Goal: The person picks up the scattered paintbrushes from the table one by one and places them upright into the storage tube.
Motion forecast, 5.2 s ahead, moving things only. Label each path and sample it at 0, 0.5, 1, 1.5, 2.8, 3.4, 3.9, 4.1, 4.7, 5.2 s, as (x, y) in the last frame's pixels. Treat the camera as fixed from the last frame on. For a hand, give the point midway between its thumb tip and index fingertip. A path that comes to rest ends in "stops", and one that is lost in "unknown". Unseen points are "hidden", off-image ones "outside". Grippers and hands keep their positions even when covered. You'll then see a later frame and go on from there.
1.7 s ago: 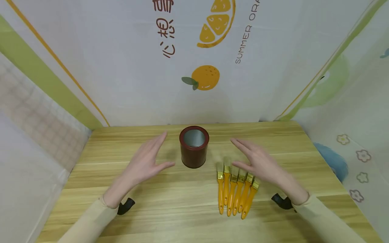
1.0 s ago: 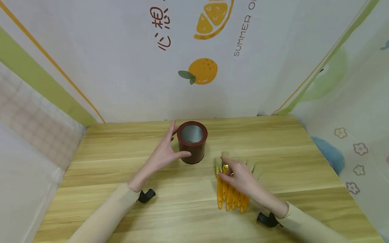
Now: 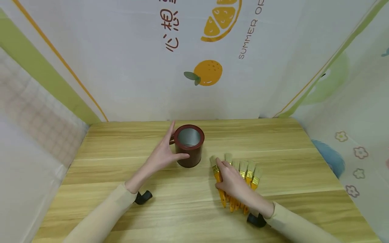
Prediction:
dark red storage tube: (190, 146) (185, 147) (193, 156) (199, 161) (201, 165) stops
yellow-handled paintbrush: (218, 180) (226, 157) (237, 127) (229, 123) (203, 152) (198, 165) stops
left hand: (179, 138) (176, 141) (185, 151) (192, 157) stops
right hand: (214, 171) (223, 150) (234, 126) (228, 123) (200, 147) (221, 149) (225, 163) (226, 166) (224, 167) (226, 164)

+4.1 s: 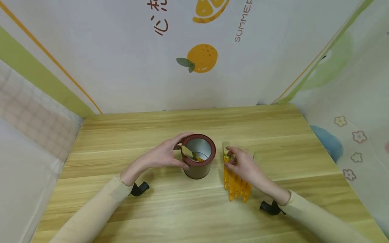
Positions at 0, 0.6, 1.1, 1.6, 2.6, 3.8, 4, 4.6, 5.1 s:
yellow-handled paintbrush: (226, 166) (226, 164) (225, 163) (232, 141) (224, 121) (202, 143) (200, 149) stops
right hand: (223, 156) (221, 158) (223, 154) (230, 137) (222, 121) (203, 134) (206, 131) (225, 146) (229, 162)

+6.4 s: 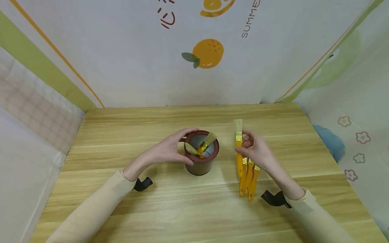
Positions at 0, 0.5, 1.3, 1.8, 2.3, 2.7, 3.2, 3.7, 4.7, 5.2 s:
yellow-handled paintbrush: (239, 148) (240, 116) (203, 130) (200, 141) stops
yellow-handled paintbrush: (244, 173) (244, 173) (244, 173) (244, 173) (244, 173) (244, 173) (244, 173) (242, 171) (239, 170) (242, 151)
right hand: (236, 140) (238, 113) (202, 125) (210, 124) (237, 136) (243, 146) (242, 157) (240, 162) (237, 162) (238, 146)

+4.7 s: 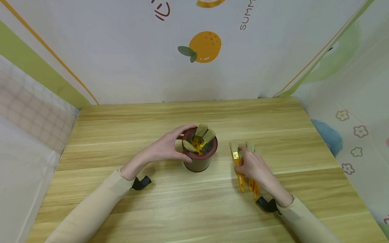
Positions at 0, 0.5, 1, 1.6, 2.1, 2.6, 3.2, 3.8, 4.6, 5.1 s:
yellow-handled paintbrush: (238, 166) (240, 147) (241, 116) (215, 126) (202, 142) (198, 148) stops
yellow-handled paintbrush: (250, 168) (250, 168) (250, 168) (250, 168) (250, 168) (250, 168) (250, 168) (251, 166) (247, 162) (247, 130)
right hand: (236, 158) (236, 143) (235, 116) (213, 125) (211, 135) (228, 133) (246, 147) (248, 156) (244, 156) (244, 129)

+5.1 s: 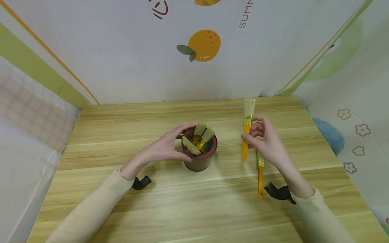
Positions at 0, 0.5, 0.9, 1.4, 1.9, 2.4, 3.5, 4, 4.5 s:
yellow-handled paintbrush: (247, 130) (231, 114) (216, 126) (209, 138) (202, 140) stops
yellow-handled paintbrush: (261, 174) (261, 174) (261, 174) (261, 174) (261, 174) (261, 174) (259, 174) (260, 148) (242, 116)
right hand: (243, 128) (228, 115) (214, 125) (211, 133) (231, 133) (254, 144) (257, 164) (259, 138) (244, 111)

